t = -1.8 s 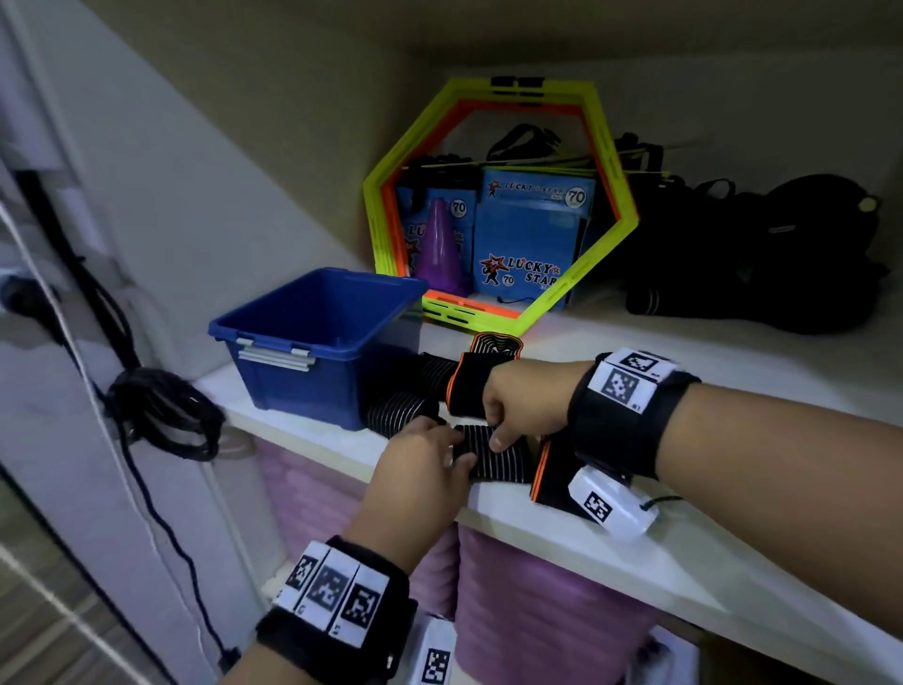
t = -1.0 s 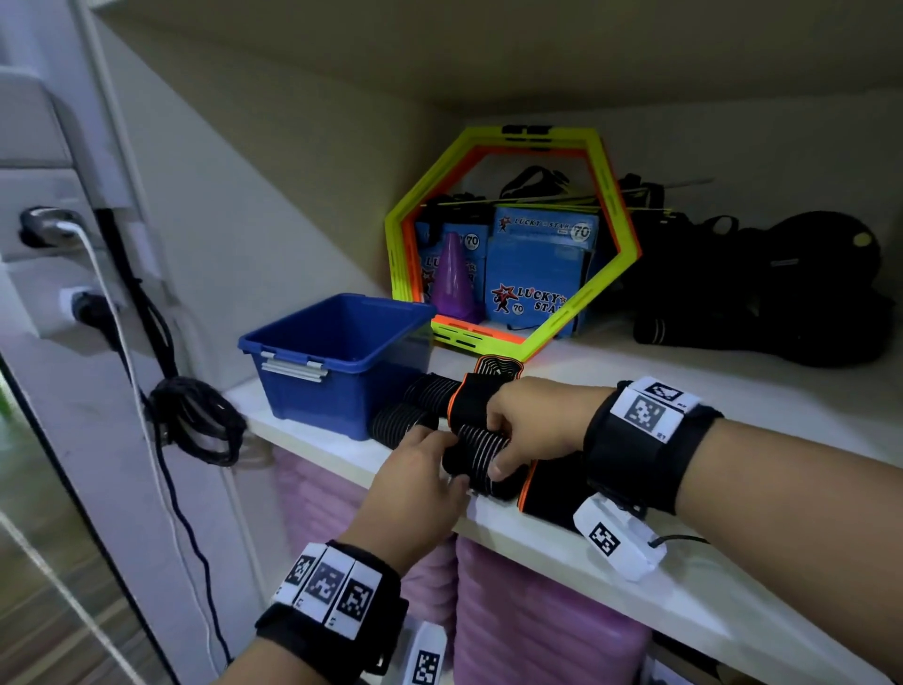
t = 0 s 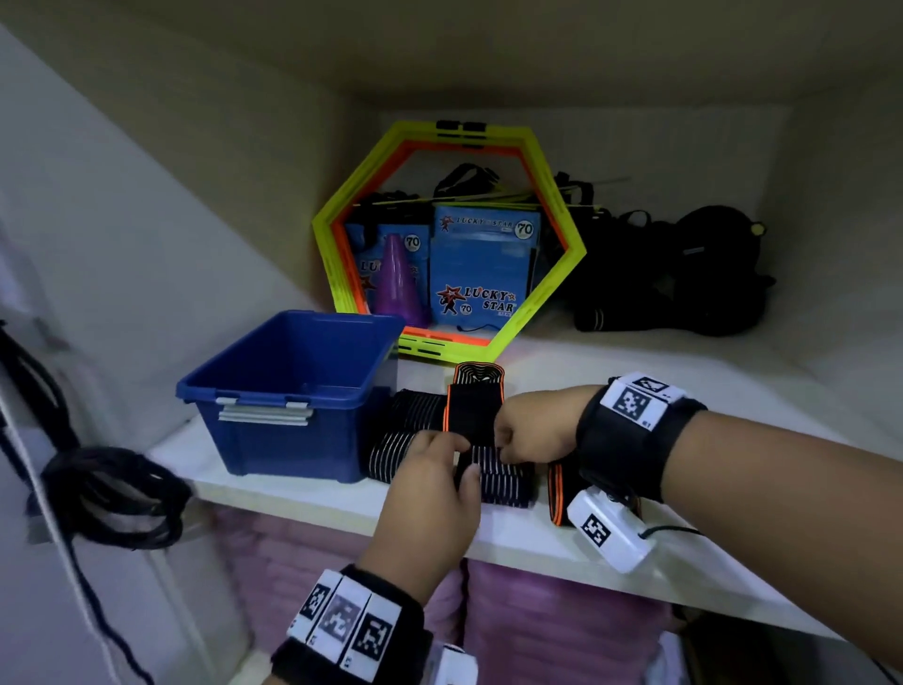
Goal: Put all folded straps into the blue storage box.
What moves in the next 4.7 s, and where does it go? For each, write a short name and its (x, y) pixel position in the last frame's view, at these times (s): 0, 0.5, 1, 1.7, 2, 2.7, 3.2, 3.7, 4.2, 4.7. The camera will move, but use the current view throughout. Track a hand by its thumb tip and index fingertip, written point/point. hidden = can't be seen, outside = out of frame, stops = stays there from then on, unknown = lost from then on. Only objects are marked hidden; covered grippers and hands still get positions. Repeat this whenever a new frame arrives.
blue storage box: (293, 393) (293, 393) (293, 393) (304, 395) (312, 398) (315, 408) (320, 406) (318, 404) (310, 396) (292, 396)
black strap with white stripes: (394, 455) (394, 455) (410, 458) (428, 409) (351, 319) (303, 411) hidden hidden hidden hidden
left hand: (472, 465)/(468, 444) (448, 478)/(448, 472) (232, 386)/(226, 375) (233, 397)/(208, 375) (237, 414)/(210, 383) (225, 416)/(202, 370) (239, 425)/(195, 361) (240, 409)/(203, 360) (212, 375)/(213, 355) (200, 372)/(210, 353)
right hand: (503, 456)/(518, 457) (496, 421)/(501, 425) (407, 430)/(416, 421) (413, 408)/(421, 382) (344, 312)/(350, 281) (291, 407)/(278, 409) unknown

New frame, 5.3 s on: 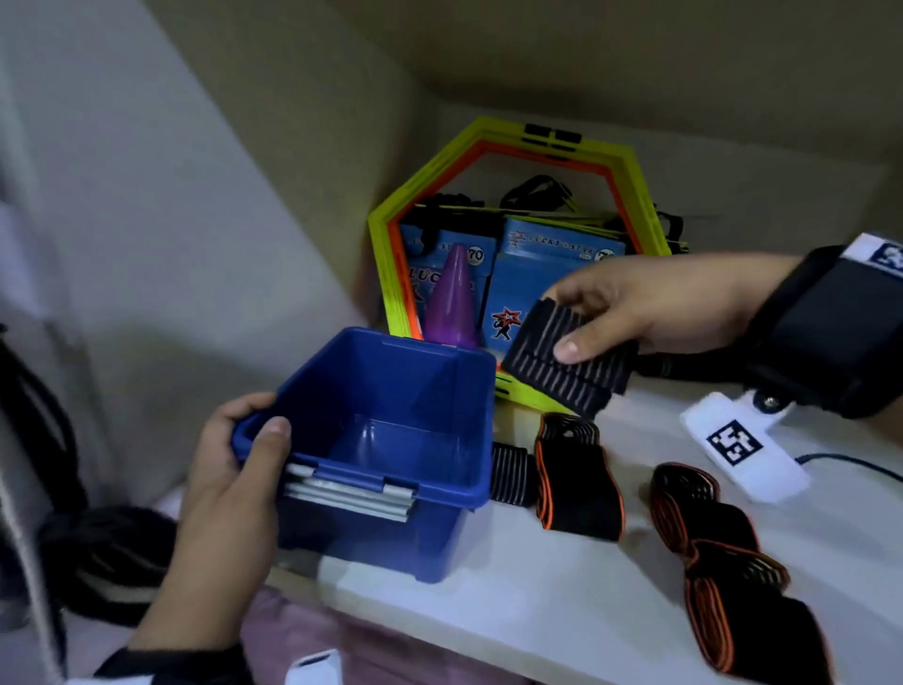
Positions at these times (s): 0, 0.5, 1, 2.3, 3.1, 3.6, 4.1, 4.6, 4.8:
blue storage box: (378, 449) (379, 451) (362, 431) (378, 443) (387, 446) (389, 444) (384, 451) (368, 461) (356, 451)
black strap with white stripes: (567, 359) (379, 409) (365, 452) (355, 443) stops
black strap with white stripes: (512, 475) (512, 475) (512, 475) (512, 475) (504, 473) (537, 368) (398, 348) (372, 407) (377, 408)
left hand: (275, 418)/(279, 397) (283, 419)/(273, 396) (287, 438)/(281, 395) (276, 418)/(279, 401) (277, 420)/(281, 394) (276, 416)/(280, 394) (272, 421)/(280, 402) stops
right hand: (560, 359)/(536, 347) (378, 400)/(369, 392) (362, 435)/(357, 434) (543, 392)/(534, 384) (494, 496)/(477, 454) (531, 373)/(540, 358) (395, 345)/(409, 331) (370, 401)/(369, 378) (371, 394)/(376, 375)

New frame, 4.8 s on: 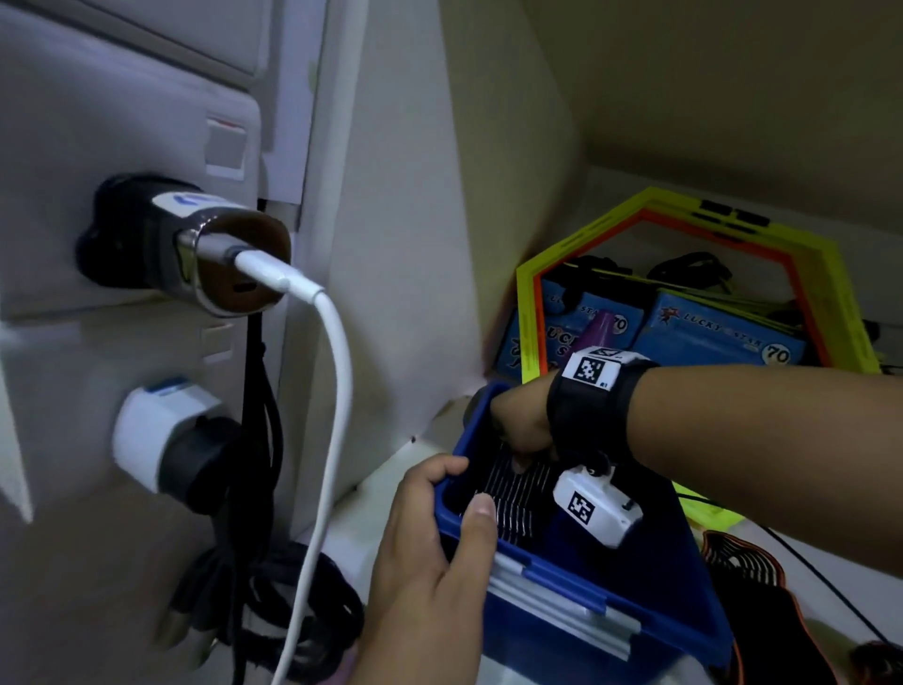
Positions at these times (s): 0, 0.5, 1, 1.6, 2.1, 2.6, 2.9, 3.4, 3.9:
blue storage box: (578, 562) (576, 557) (578, 561) (559, 538) (556, 535) (549, 536) stops
black strap with white stripes: (519, 477) (514, 483) (513, 484) (502, 485) stops
black strap with orange edges: (759, 614) (759, 614) (759, 614) (759, 614) (759, 648) (752, 661) (752, 652) (757, 626) (741, 620)
left hand: (481, 500)/(467, 458) (486, 507)/(469, 460) (485, 504)/(470, 459) (479, 481)/(468, 440) (462, 483)/(487, 452) (454, 477)/(472, 453) (451, 470)/(465, 447) (450, 472)/(468, 452) (453, 478)/(470, 456)
right hand: (518, 462)/(519, 440) (512, 464)/(515, 452) (517, 478)/(516, 473) (721, 468)/(711, 457) outside/(731, 606) (765, 684)/(752, 639) (766, 680)/(745, 629) (776, 615)/(755, 592) (760, 636)/(717, 541)

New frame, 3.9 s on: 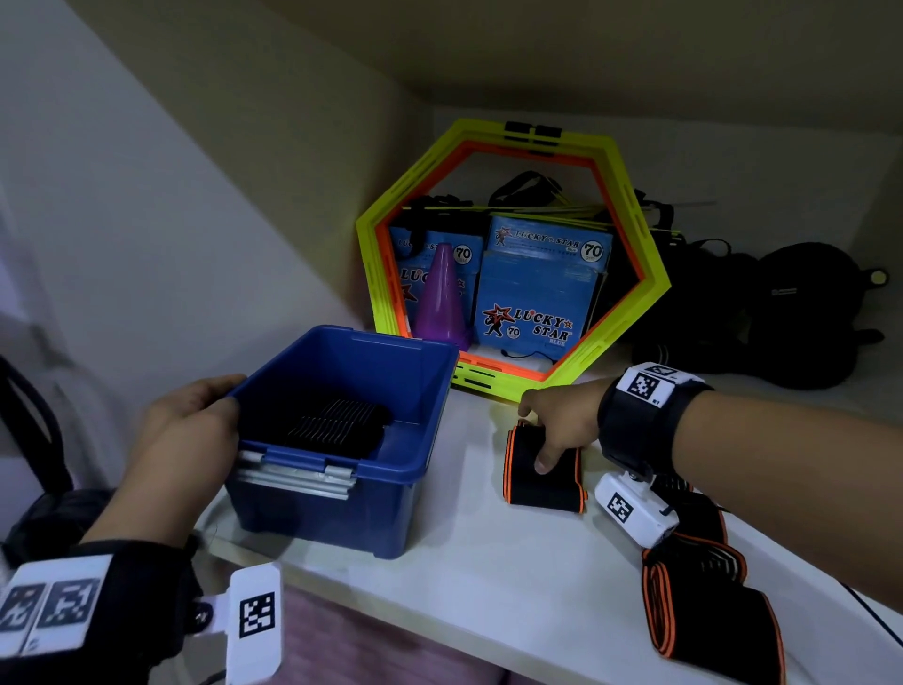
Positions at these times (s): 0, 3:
left hand: (233, 407)/(256, 387) (232, 393)/(248, 363)

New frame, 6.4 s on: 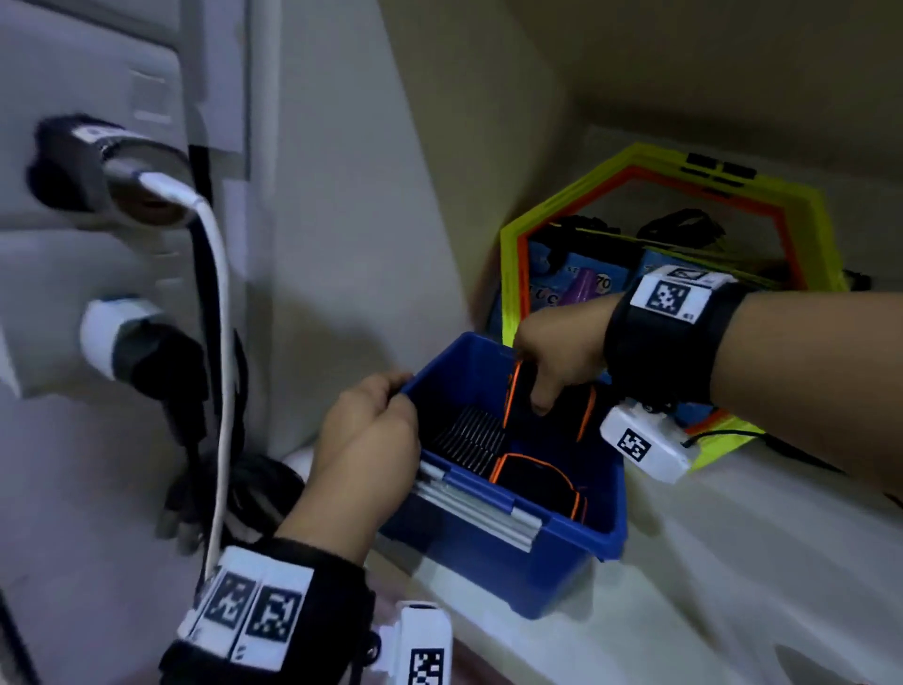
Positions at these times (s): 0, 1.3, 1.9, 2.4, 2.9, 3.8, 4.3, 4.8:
blue storage box: (501, 473) (507, 474) (498, 464) (473, 455) (458, 449) (499, 480) stops
black strap with orange edges: (550, 403) (533, 444) (538, 447) (538, 447) (538, 447) hidden hidden hidden
black strap with orange edges: outside outside outside outside outside (538, 415) (542, 452) (540, 460)
right hand: (534, 416)/(547, 386) (509, 436)/(510, 414) (612, 385)/(606, 370) outside outside (530, 419)/(503, 379) (536, 435)/(539, 402) (540, 436)/(527, 409)

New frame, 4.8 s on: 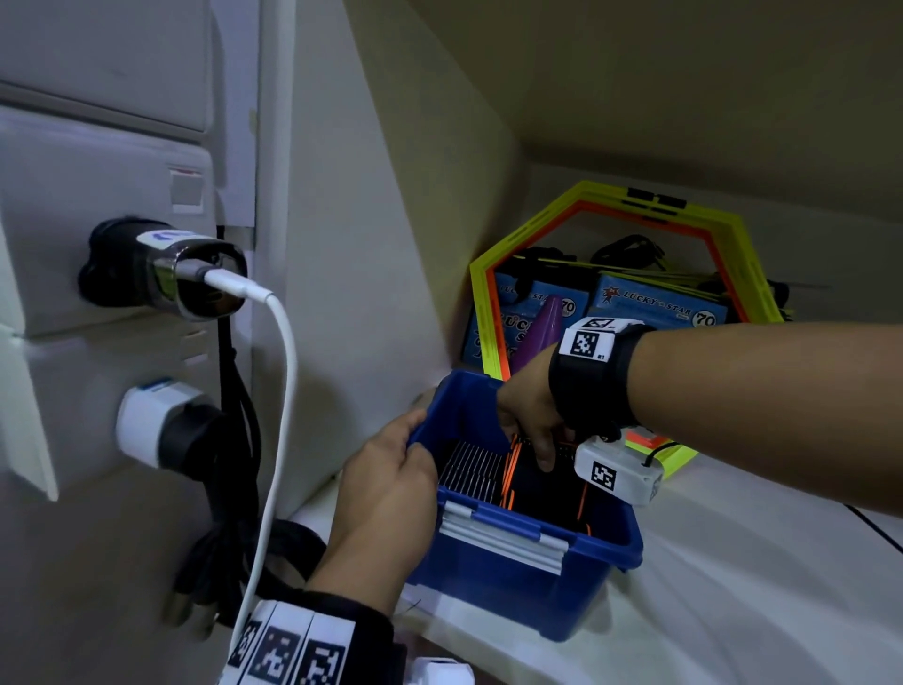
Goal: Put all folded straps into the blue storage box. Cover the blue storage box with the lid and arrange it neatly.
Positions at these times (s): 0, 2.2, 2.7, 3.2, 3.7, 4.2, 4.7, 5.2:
blue storage box: (519, 508) hidden hidden hidden (488, 504) (496, 533) (551, 536) (537, 528)
black strap with orange edges: (546, 484) hidden hidden (566, 479) hidden hidden hidden hidden
blue lid with black handle: hidden outside outside outside (722, 500) (589, 463) (612, 415) (602, 425)

